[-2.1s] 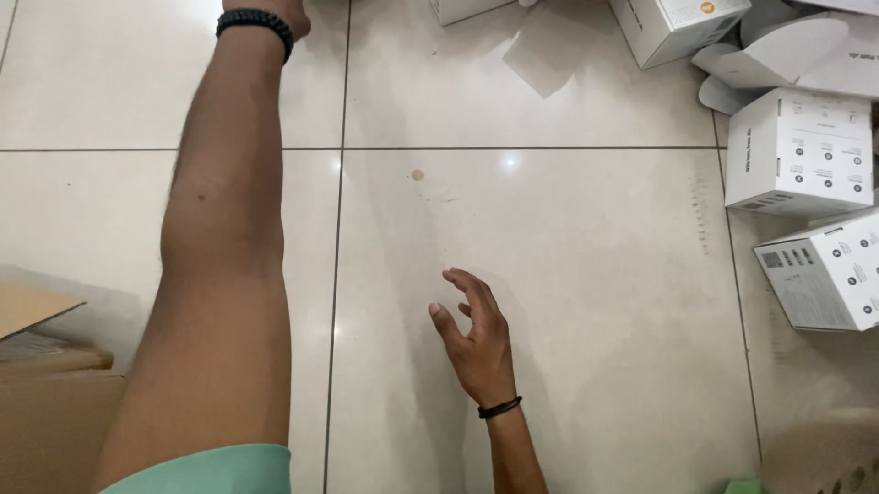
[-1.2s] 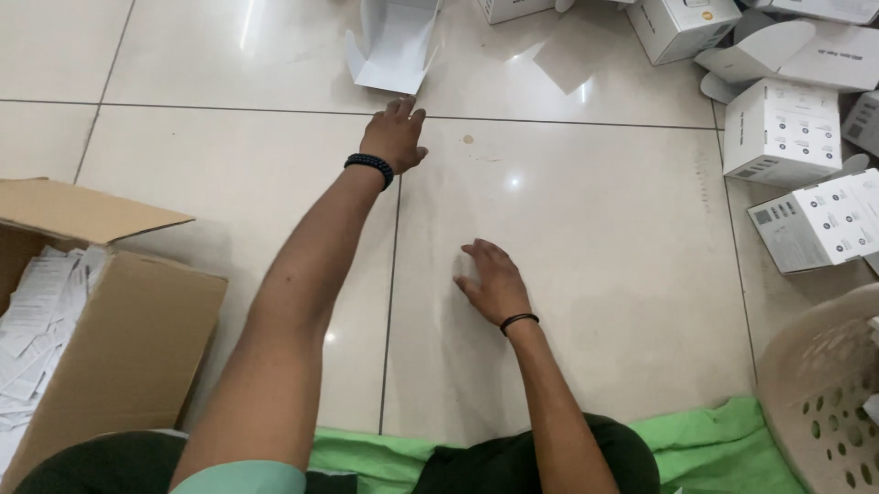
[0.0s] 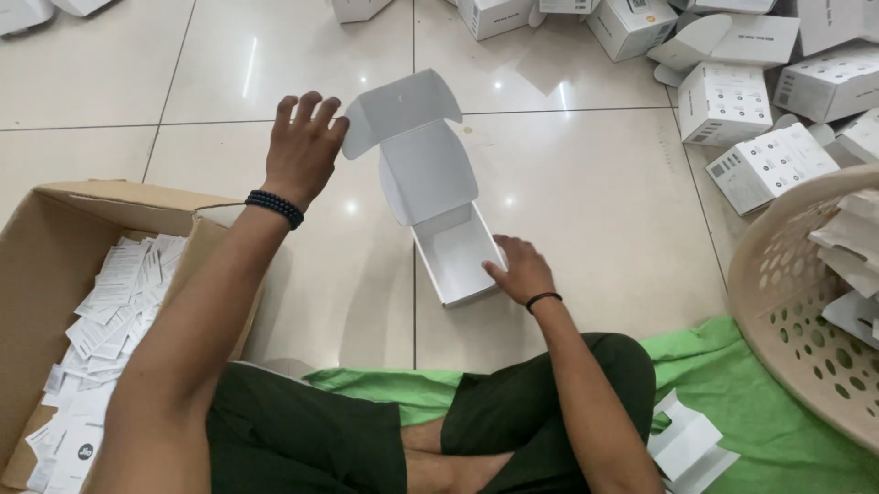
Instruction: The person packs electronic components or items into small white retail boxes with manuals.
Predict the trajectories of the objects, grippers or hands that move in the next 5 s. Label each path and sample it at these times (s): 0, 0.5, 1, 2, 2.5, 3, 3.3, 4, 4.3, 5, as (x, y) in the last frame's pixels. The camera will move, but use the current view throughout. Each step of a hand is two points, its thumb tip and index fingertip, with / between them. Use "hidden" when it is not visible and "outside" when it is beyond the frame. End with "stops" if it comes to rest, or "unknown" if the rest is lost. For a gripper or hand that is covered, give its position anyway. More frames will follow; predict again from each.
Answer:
white retail box with hinged lid: (450, 244) (371, 274) stops
bunch of manuals with Jio logo: hidden hidden hidden (52, 363) (38, 293) (34, 332) (40, 271) (27, 329) (27, 325) (19, 319)
left hand: (327, 137)/(343, 129) (159, 232)/(154, 218) (160, 389)/(126, 366) (32, 351)/(23, 344) (33, 358)/outside (35, 361)/(27, 344) outside (104, 464)/(69, 456) (72, 404)/(64, 400) outside
right hand: (488, 264)/(498, 236) (426, 302)/(441, 260) (135, 336)/(111, 327) (88, 342)/(108, 299) (98, 273)/(88, 250) (67, 317)/(64, 292) (68, 260)/(77, 236) (56, 311)/(59, 291) (57, 307)/(57, 286) (51, 302)/(39, 279)

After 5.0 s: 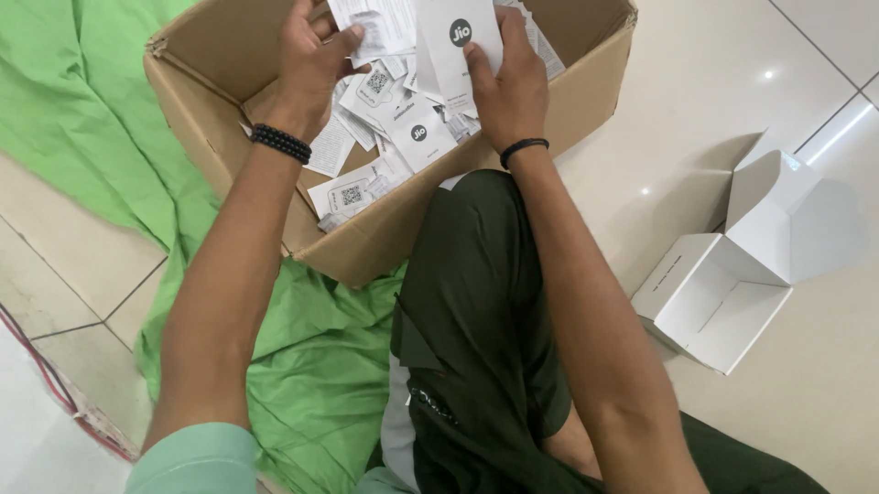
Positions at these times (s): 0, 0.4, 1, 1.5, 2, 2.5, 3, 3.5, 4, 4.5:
white retail box with hinged lid: (718, 292) (718, 292) (718, 292) (718, 292) (718, 292) (718, 292) (718, 292) (718, 292) (802, 369) (742, 345)
bunch of manuals with Jio logo: (459, 41) (464, 32) (449, 29) (754, 276) (707, 348) stops
white slotted cardboard insert: hidden hidden hidden hidden hidden hidden outside outside (729, 327) (729, 323)
left hand: (360, 27)/outside (382, 46)/(375, 10) (402, 42)/(392, 15) (614, 124)/(635, 88) (844, 404)/(876, 393) outside outside outside (742, 319)/(774, 302) (740, 307)/(766, 295)
right hand: (471, 45)/(486, 17) (470, 31)/outside (454, 28)/outside (725, 286)/(780, 277) (766, 381)/(824, 372) outside outside outside (713, 396)/(736, 384) (685, 389)/(688, 376)

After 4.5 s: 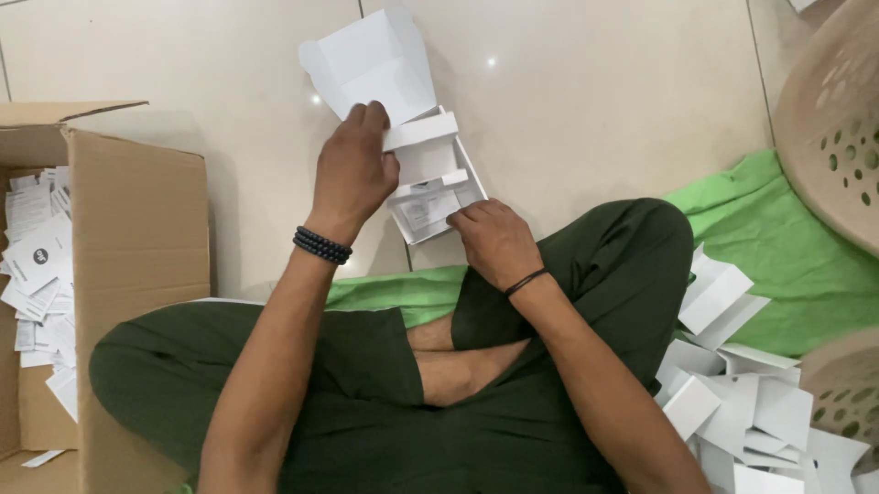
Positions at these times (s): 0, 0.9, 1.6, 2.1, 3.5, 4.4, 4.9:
white retail box with hinged lid: (429, 172) (418, 155) stops
white folded cardboard insert with hole: hidden hidden outside outside (333, 127) (347, 124) (371, 135)
left hand: (392, 157)/(383, 132) (720, 203)/(736, 175) (863, 402)/outside (848, 266)/(859, 308) (382, 180)/(340, 90) (373, 162)/(349, 101) (322, 81)/(330, 56)
right hand: (463, 231)/(453, 222) (718, 267)/(736, 249) outside outside (443, 164)/(431, 92) (435, 169)/(416, 90) (453, 61)/(454, 31)

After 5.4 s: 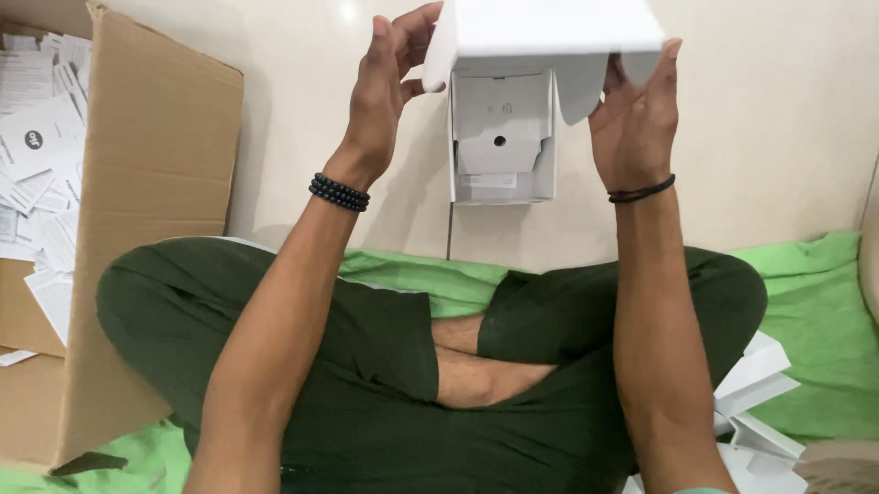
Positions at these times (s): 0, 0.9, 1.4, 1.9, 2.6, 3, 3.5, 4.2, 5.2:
white retail box with hinged lid: (503, 123) (513, 139) hidden hidden hidden hidden hidden hidden hidden
white retail box with hinged lid: hidden outside outside outside outside outside outside outside (563, 181)
left hand: (377, 38)/(440, 11) (439, 113)/(410, 96) (379, 174)/(350, 91) (384, 169)/(355, 90) (594, 97)/(596, 42) outside (848, 125)/(876, 43) outside (581, 254)/(563, 244)
right hand: (674, 50)/(606, 33) (533, 196)/(581, 174) (337, 3)/outside (394, 140)/(384, 93) (718, 53)/(771, 4) outside outside outside (591, 199)/(589, 162)

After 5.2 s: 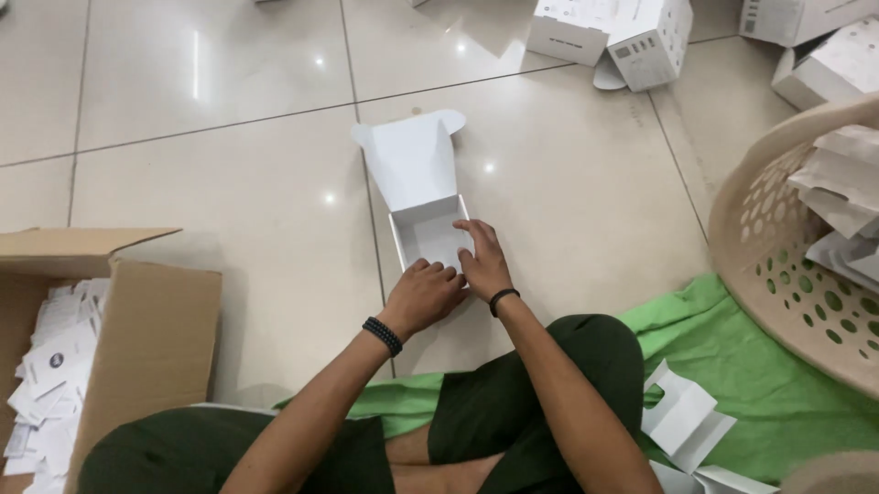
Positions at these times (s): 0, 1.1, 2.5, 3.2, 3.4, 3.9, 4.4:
white retail box with hinged lid: (433, 236) (407, 253) stops
bunch of manuals with QR code: hidden hidden (24, 292) (30, 299) (57, 273) (241, 208) (391, 259)
left hand: (465, 294)/(452, 289) (114, 334)/(93, 323) (33, 318)/(28, 311) (143, 341)/(141, 337) (57, 319)/(70, 315) (229, 209)/(232, 203) (369, 219)/(365, 208)
right hand: (465, 250)/(458, 224) (73, 320)/(56, 326) (48, 282)/(56, 263) (47, 288)/(63, 280) (80, 264)/(82, 254) (250, 216)/(268, 191) (400, 261)/(411, 227)

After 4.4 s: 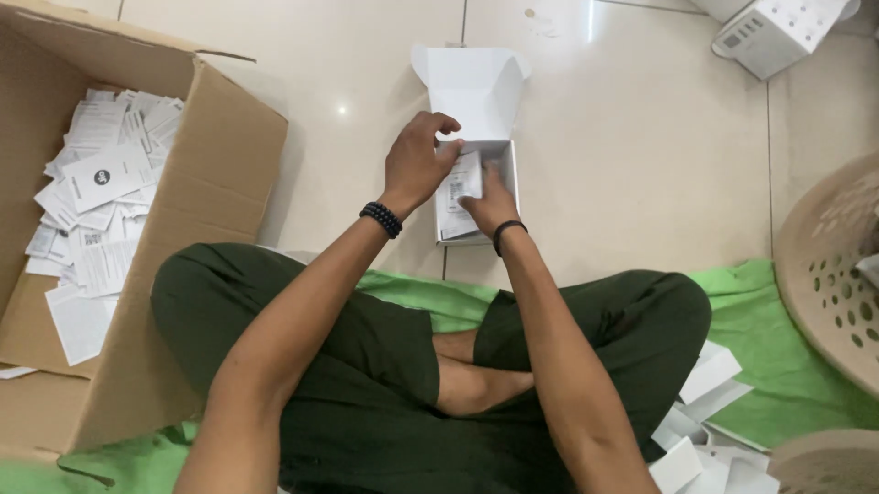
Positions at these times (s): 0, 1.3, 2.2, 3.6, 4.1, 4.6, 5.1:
white retail box with hinged lid: (477, 185) (477, 185) (477, 185) (459, 166) (443, 158) stops
white slotted cardboard insert: hidden hidden outside (462, 169) stops
left hand: (460, 147)/(456, 134) (822, 327)/(832, 303) (828, 313)/(840, 290) (438, 146)/(441, 140) (632, 236)/(650, 216) outside outside
right hand: (466, 199)/(485, 165) outside outside (490, 207)/(502, 170) (657, 284)/(682, 263) outside outside

